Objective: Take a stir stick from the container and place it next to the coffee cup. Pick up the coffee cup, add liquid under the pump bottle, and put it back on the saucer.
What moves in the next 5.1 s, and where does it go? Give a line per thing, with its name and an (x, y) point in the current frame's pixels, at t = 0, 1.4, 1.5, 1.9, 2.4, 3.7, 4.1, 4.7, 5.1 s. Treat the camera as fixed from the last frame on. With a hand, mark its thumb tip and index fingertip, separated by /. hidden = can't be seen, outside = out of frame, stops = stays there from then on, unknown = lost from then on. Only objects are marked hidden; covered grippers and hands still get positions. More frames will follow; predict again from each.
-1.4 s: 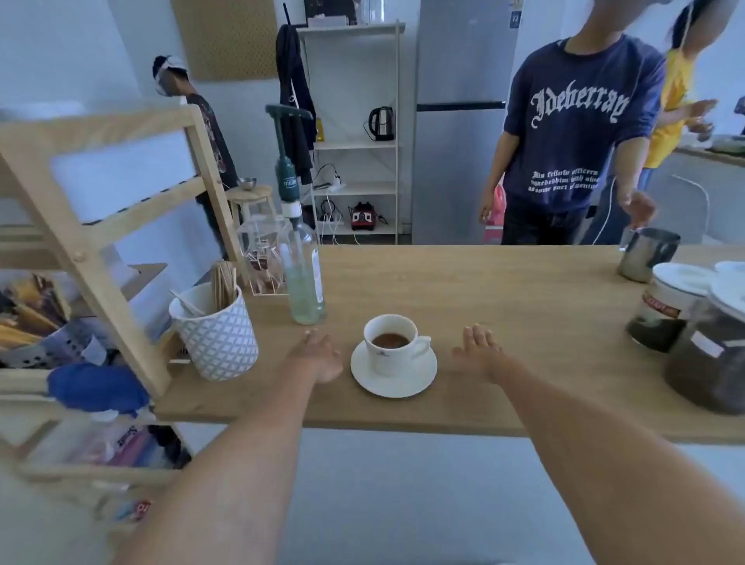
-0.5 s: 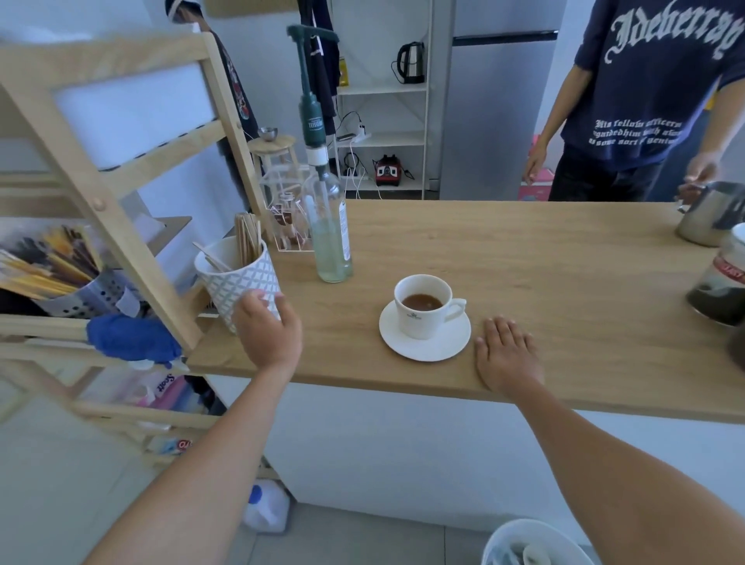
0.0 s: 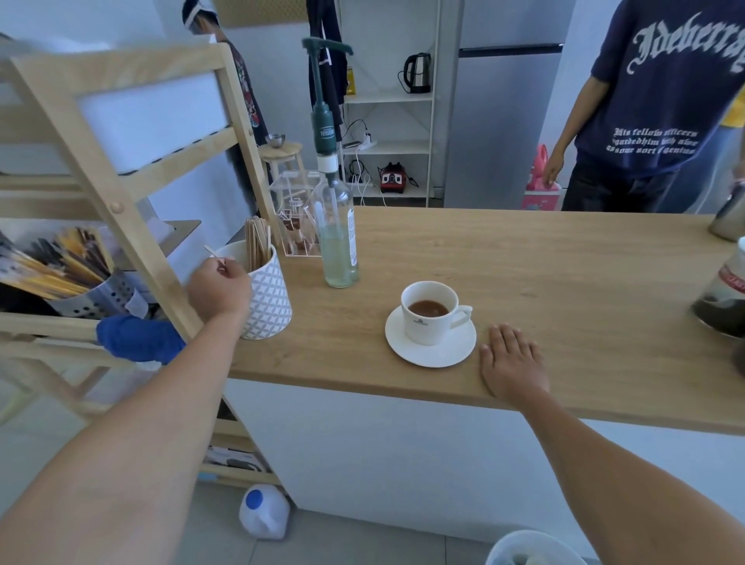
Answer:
wooden stir stick: (216, 256) hidden hidden hidden (405, 347) (378, 301) (370, 294) stops
white coffee cup: (430, 312) (430, 312) (430, 312) (430, 312) (430, 312) (398, 268) (390, 270) stops
white saucer: (431, 335) (431, 335) (431, 335) (431, 335) (431, 335) (401, 291) (393, 292) stops
left hand: (225, 259)/(228, 269) (410, 348)/(405, 344) (414, 356)/(405, 350) (409, 353)/(399, 337) (407, 287)/(396, 312) (382, 257)/(377, 270) (376, 259)/(369, 275) (354, 233)/(364, 260) (370, 261)/(373, 261)
right hand: (487, 343)/(496, 324) (486, 344)/(495, 325) (486, 344)/(496, 325) (504, 318)/(496, 324) (462, 295)/(468, 324) (418, 263)/(425, 282) (411, 264)/(419, 279) (422, 254)/(416, 269) (417, 262)/(415, 276)

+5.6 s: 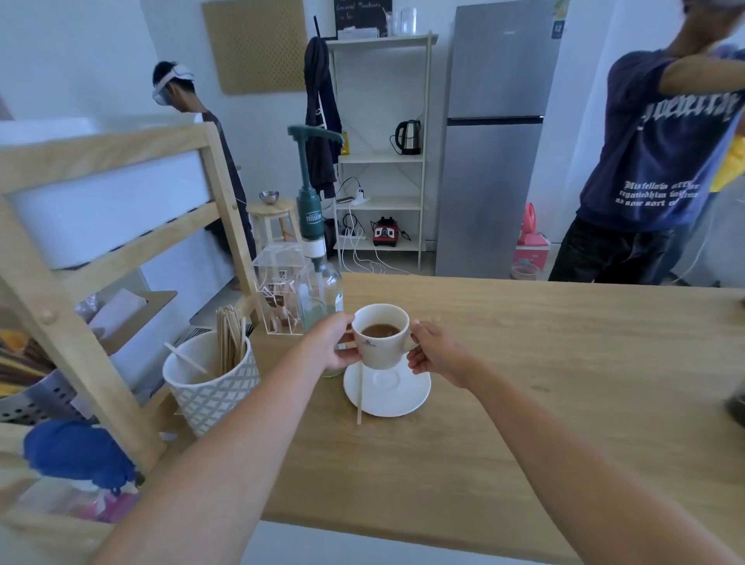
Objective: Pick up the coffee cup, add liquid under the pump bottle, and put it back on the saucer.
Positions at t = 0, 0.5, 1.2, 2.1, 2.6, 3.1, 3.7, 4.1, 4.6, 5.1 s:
white coffee cup: (381, 335) (367, 237) (357, 185) (345, 179) (345, 182) (346, 188) (348, 199) (344, 202) (351, 221) (382, 299)
left hand: (357, 321)/(362, 325) (341, 221)/(347, 230) (271, 88)/(267, 112) (339, 101)/(322, 100) (339, 116)/(313, 118) (335, 132)/(321, 134) (308, 65)/(304, 95) (268, 139)/(280, 168) (288, 177)/(328, 207) (328, 254)/(366, 284)
right hand: (413, 320)/(412, 340) (401, 217)/(395, 242) (396, 159)/(387, 183) (380, 159)/(382, 184) (379, 163)/(383, 188) (378, 170)/(385, 193) (382, 181)/(390, 205) (379, 184)/(384, 210) (389, 200)/(398, 226) (416, 280)/(424, 302)

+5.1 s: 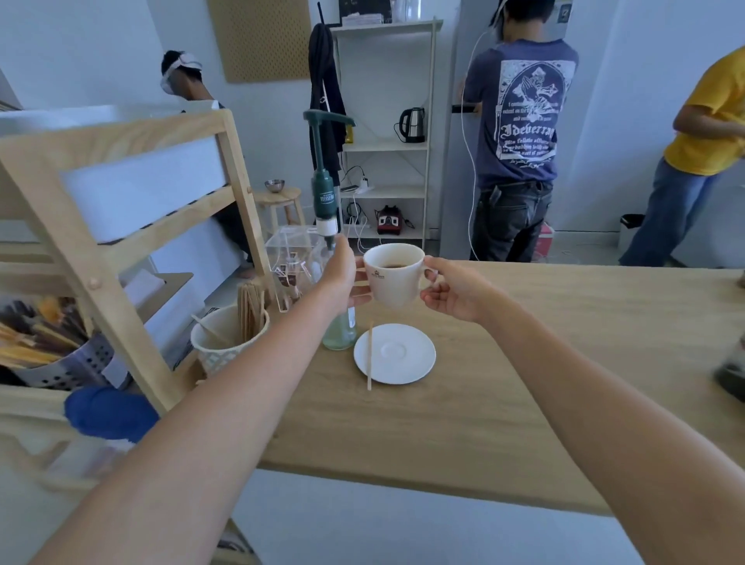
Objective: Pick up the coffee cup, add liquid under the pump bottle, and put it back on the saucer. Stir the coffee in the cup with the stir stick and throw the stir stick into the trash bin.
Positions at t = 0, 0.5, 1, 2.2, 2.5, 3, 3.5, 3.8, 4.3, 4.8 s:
wooden stir stick: (370, 356) (370, 356) (370, 356) (371, 360) (381, 339) (411, 316) (395, 317) (399, 311) (398, 312) (411, 313)
white coffee cup: (393, 274) (395, 322) (396, 334) stops
left hand: (342, 235)/(377, 263) (354, 283)/(377, 308) (359, 295)/(375, 320) (342, 371)/(324, 354) stops
right hand: (423, 259)/(431, 278) (419, 316)/(425, 330) (420, 330)/(422, 345) (373, 388)/(366, 388) (379, 338)/(376, 338) (424, 284)/(420, 287) (409, 277)/(406, 281) (414, 268)/(409, 273) (418, 267)/(412, 275) (426, 266)/(423, 275)

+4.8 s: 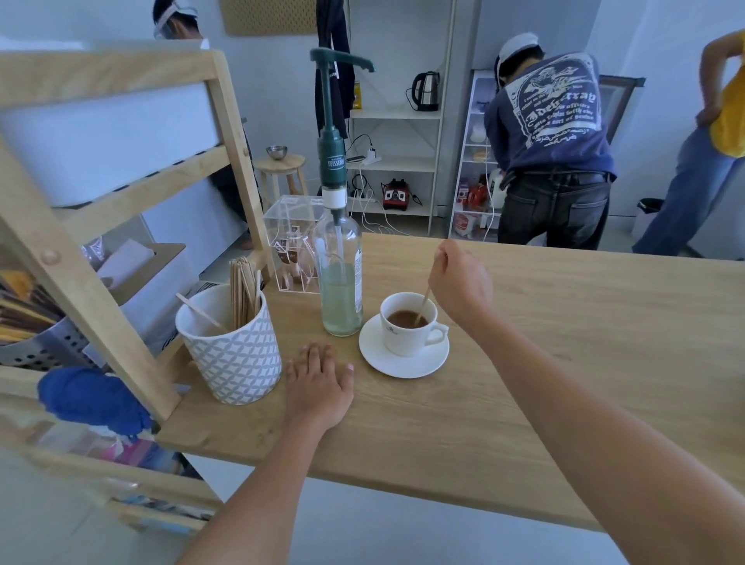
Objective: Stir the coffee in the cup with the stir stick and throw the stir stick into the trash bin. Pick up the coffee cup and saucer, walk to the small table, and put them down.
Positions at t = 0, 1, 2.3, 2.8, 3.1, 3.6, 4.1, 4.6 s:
wooden stir stick: (425, 301) (456, 294) (703, 528) outside outside hidden hidden hidden
left hand: (347, 361)/(327, 340) (345, 362)/(327, 340) (520, 464)/(504, 413) (574, 525)/(551, 464) (571, 530)/(550, 465) (580, 536)/(552, 463) (559, 520)/(548, 455) (439, 424)/(430, 384)
right hand: (447, 248)/(441, 258) (506, 277)/(488, 281) outside outside outside outside outside (510, 429)/(548, 402)

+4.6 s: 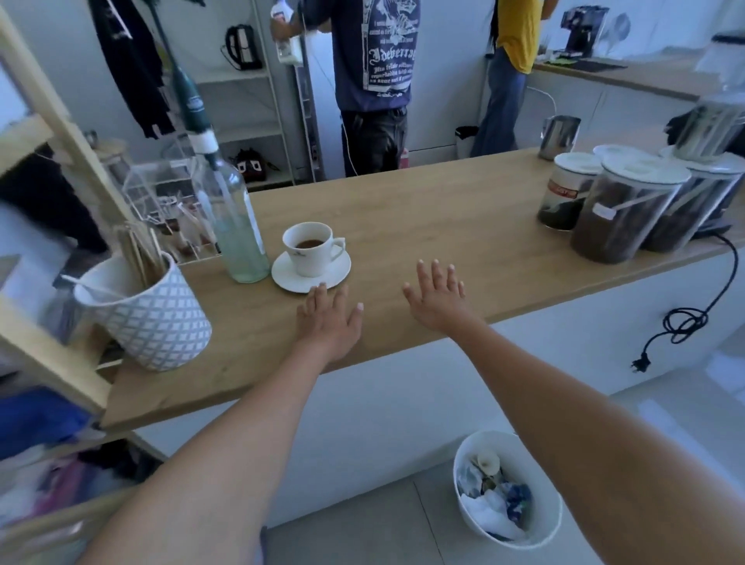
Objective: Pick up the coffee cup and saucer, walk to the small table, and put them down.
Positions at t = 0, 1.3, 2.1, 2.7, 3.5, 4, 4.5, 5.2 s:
white coffee cup: (309, 248) (305, 248) (379, 256) (650, 320) outside hidden hidden hidden
white saucer: (311, 268) (310, 267) (379, 280) (636, 347) outside outside hidden hidden
left hand: (357, 303)/(341, 283) (291, 236)/(283, 261) (365, 248)/(354, 270) (641, 304)/(609, 326) outside unknown
right hand: (404, 285)/(423, 261) (326, 239)/(335, 257) (403, 254)/(406, 272) (696, 335)/(674, 355) outside unknown

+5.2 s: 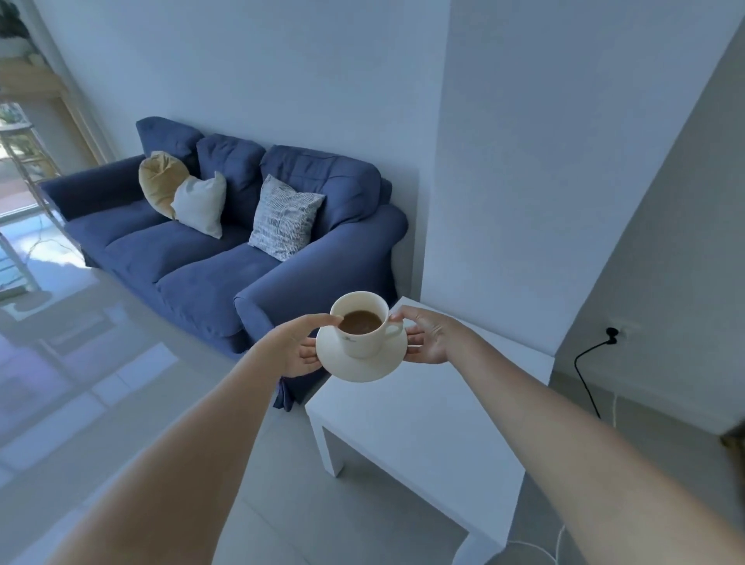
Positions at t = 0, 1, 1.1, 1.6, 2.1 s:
white coffee cup: (360, 324) (452, 294) (455, 299) (453, 332) (449, 357)
white saucer: (361, 347) (448, 305) (450, 309) (450, 338) (447, 360)
left hand: (349, 323)/(329, 337) (440, 289)/(433, 297) (443, 293)/(435, 302) (440, 329)/(438, 333) (437, 354)/(435, 354)
right hand: (387, 322)/(388, 328) (471, 302)/(471, 303) (473, 307)/(474, 309) (469, 341)/(470, 339) (464, 367)/(465, 365)

